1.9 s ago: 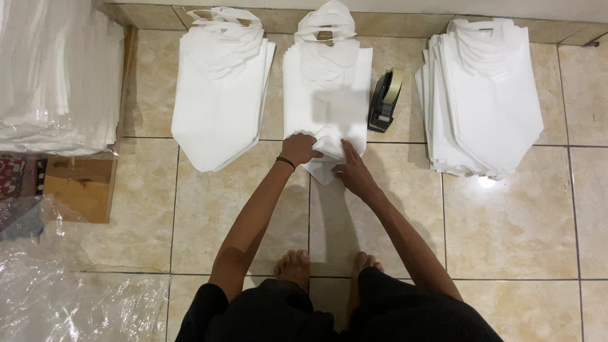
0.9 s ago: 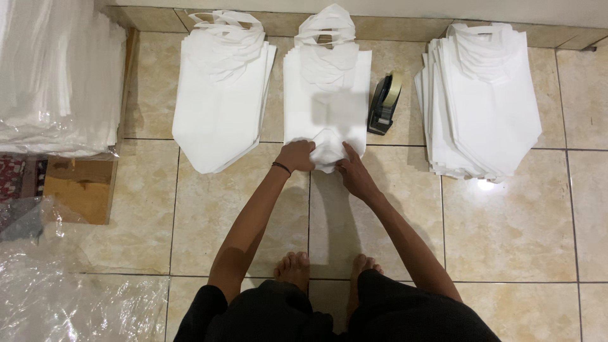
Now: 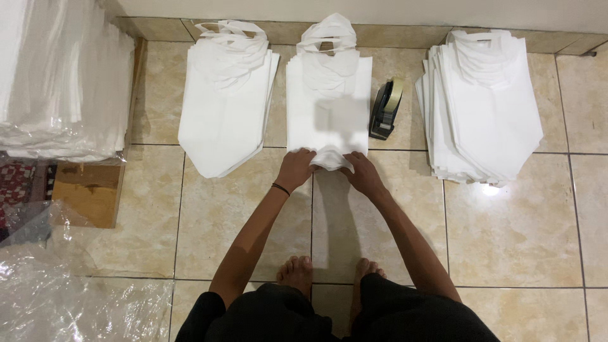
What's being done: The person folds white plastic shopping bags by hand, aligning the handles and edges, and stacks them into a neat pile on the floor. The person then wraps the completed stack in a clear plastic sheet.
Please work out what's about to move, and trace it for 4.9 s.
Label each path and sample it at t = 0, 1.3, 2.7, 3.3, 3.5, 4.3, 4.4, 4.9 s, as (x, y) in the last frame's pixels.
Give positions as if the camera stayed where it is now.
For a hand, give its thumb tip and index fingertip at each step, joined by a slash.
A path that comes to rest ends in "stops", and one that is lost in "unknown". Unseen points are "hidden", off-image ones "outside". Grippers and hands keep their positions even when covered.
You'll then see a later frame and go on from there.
left hand: (317, 166)/(315, 155) (296, 165)/(286, 137) (231, 79)/(225, 31) (236, 75)/(228, 57) (234, 75)/(228, 60) (205, 67)/(204, 53) (207, 59)/(201, 49) (213, 46)/(183, 52)
right hand: (339, 167)/(342, 155) (358, 162)/(371, 142) (263, 46)/(269, 37) (223, 26)/(242, 26) (233, 37)/(244, 25) (222, 74)/(220, 57) (225, 78)/(221, 60) (223, 78)/(216, 63)

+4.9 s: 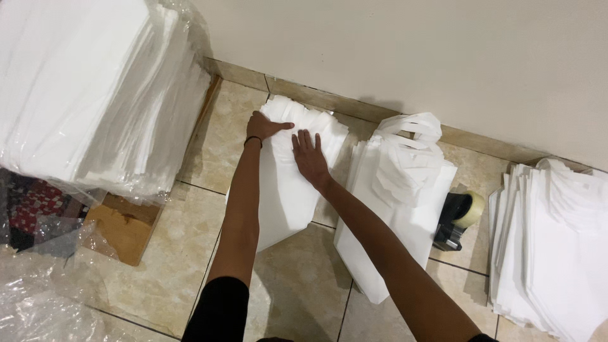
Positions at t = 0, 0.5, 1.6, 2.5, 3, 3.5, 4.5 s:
stack of white bags: (397, 207) (397, 207) (397, 207) (397, 207) (393, 214) (394, 224) (382, 311)
stack of white bags: (284, 173) (283, 172) (299, 193) (447, 125) hidden hidden (399, 223)
left hand: (297, 123)/(261, 114) (295, 124)/(255, 108) (295, 146)/(279, 136) (403, 142)/(351, 54) (388, 151)/(375, 130) (396, 162)/(405, 141) (391, 189)/(384, 164)
right hand: (295, 152)/(293, 135) (292, 150)/(291, 137) (313, 150)/(310, 146) (478, 135)/(528, 77) unknown

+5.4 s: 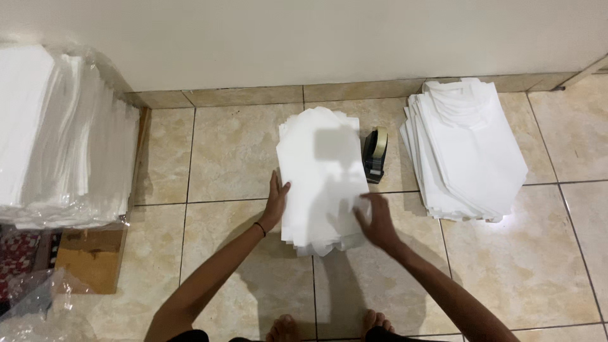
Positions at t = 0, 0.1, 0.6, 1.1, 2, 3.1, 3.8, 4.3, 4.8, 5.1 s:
black tape dispenser: (375, 155) (375, 155) (375, 155) (380, 147) (388, 150) stops
left hand: (291, 177)/(275, 170) (293, 178)/(280, 167) (292, 166)/(282, 154) (290, 164)/(280, 152) (293, 143)/(282, 134) (290, 213)/(282, 199) (284, 212)/(282, 192) (282, 148)/(276, 142) (283, 153)/(268, 150) (295, 176)/(273, 173)
right hand: (352, 211)/(359, 195) (355, 191)/(363, 174) (352, 147)/(364, 146) (351, 135)/(357, 150) (361, 148)/(363, 139) (371, 213)/(371, 199) (370, 209)/(372, 194) (359, 150)/(365, 140) (360, 157)/(369, 148) (361, 175)/(372, 170)

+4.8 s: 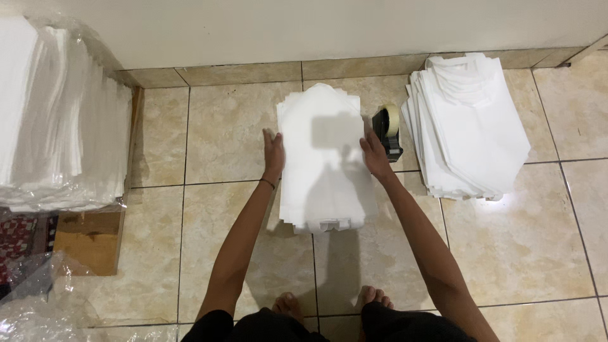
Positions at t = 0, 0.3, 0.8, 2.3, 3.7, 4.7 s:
stack of white bags: (322, 158) (324, 157) (320, 159) (324, 158) (293, 166) (278, 176)
left hand: (281, 132)/(265, 130) (293, 156)/(271, 154) (291, 160)/(276, 157) (292, 155)/(282, 158) (259, 171)/(253, 174) (106, 237)/(102, 227)
right hand: (360, 136)/(369, 127) (360, 154)/(371, 150) (352, 155)/(359, 149) (360, 149)/(361, 146) (323, 153)/(321, 153) (139, 198)/(131, 170)

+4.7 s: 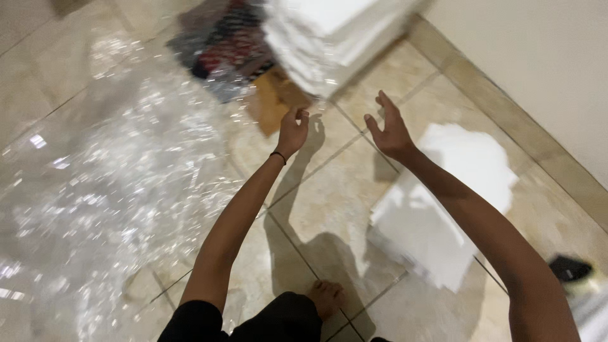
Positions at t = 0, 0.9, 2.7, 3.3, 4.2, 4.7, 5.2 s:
clear plastic sheet: hidden (332, 94) (564, 50) (492, 161) (540, 167) (493, 174) (532, 187)
left hand: (305, 115)/(308, 106) (351, 116)/(341, 90) (450, 37)/outside (563, 73)/(536, 67) (578, 198)/(577, 155) (521, 174)/(524, 172) (505, 150)/(522, 131)
right hand: (367, 118)/(382, 94) (353, 88)/(381, 42) outside (566, 204)/(572, 159) (585, 153)/outside (549, 215)/outside outside

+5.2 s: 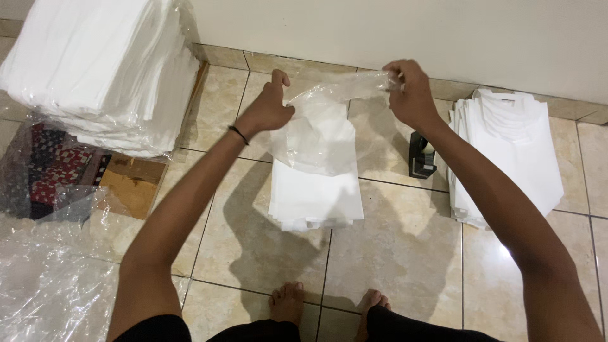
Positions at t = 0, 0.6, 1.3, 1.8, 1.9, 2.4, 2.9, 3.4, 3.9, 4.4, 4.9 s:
clear plastic sheet: (325, 119) (325, 92) (333, 84) (314, 134) (313, 133) (312, 137) (312, 142) (313, 139) (316, 137) (318, 129) (326, 112)
left hand: (288, 108)/(287, 89) (277, 59)/(273, 81) (269, 105)/(271, 107) (275, 174)/(271, 162) (267, 171)/(276, 154) (262, 173)/(263, 169) (277, 182)/(274, 168) (280, 171)/(280, 166) (287, 172)/(270, 160) (323, 188)/(326, 163) (324, 117)/(313, 125)
right hand: (400, 86)/(385, 72) (379, 77)/(381, 64) (380, 129)/(389, 135) (372, 175)/(367, 161) (373, 169)/(366, 160) (364, 184)/(351, 159) (365, 184)/(359, 161) (346, 190)/(346, 174) (333, 179)/(328, 156) (307, 133)/(345, 114) (355, 101)/(348, 107)

